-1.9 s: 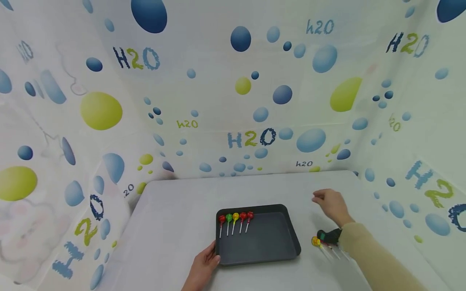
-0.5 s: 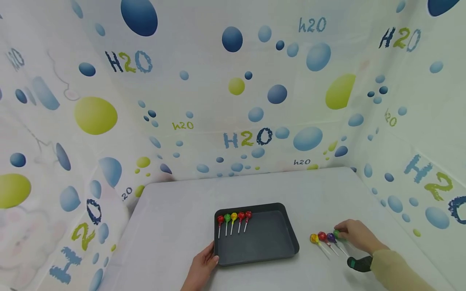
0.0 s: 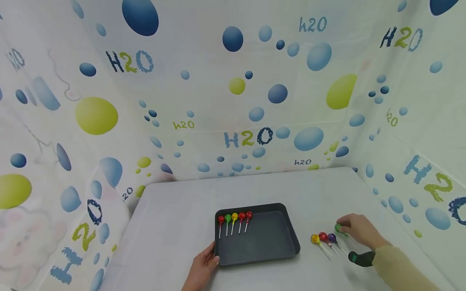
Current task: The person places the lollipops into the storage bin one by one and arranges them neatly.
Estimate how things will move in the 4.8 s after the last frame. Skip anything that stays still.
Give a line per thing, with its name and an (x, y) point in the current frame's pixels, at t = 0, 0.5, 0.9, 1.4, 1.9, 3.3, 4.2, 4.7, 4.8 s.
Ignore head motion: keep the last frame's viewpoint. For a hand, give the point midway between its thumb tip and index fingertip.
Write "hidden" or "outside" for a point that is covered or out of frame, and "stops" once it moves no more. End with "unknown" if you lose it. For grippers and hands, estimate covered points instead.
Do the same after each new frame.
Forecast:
green lollipop: (339, 229) (327, 205) (299, 200) (264, 209) (256, 214) stops
right hand: (332, 228) (320, 205) (293, 199) (258, 208) (251, 213) (253, 211) (328, 204) (328, 233) (327, 234)

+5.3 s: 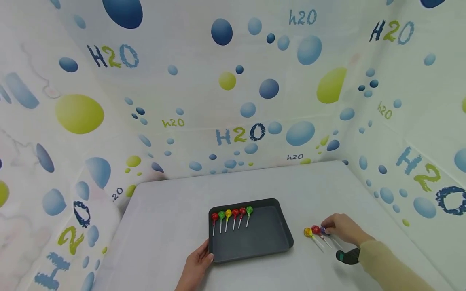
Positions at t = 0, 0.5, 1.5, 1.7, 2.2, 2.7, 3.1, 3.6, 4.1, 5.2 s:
purple lollipop: (323, 230) (318, 204) (258, 208) stops
right hand: (318, 230) (311, 203) (252, 207) (252, 210) (250, 210) (250, 211) (250, 210) (251, 210) (251, 209) (294, 195)

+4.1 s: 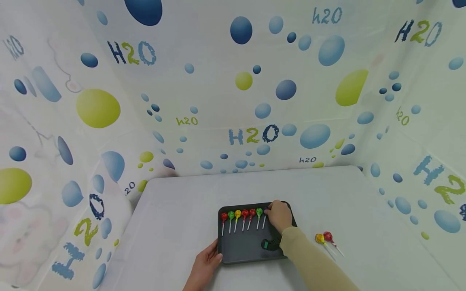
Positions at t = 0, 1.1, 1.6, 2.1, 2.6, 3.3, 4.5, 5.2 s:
pinkish-red lollipop: (328, 237) (328, 237) (328, 237) (328, 237) (328, 237) (320, 210) (272, 212) (271, 211)
right hand: (261, 211) (306, 198) (333, 215) (321, 234) (321, 235) (313, 210) (268, 212) (267, 211)

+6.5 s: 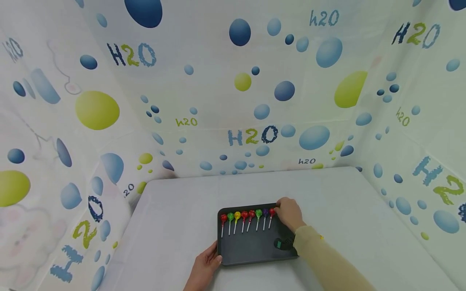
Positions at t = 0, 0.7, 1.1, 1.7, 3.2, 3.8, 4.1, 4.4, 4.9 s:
yellow lollipop: (322, 237) (322, 237) (322, 237) (321, 240) (312, 191) (281, 209) (280, 214) stops
right hand: (271, 207) (326, 199) (323, 212) (314, 236) (306, 190) (275, 208) (275, 213) stops

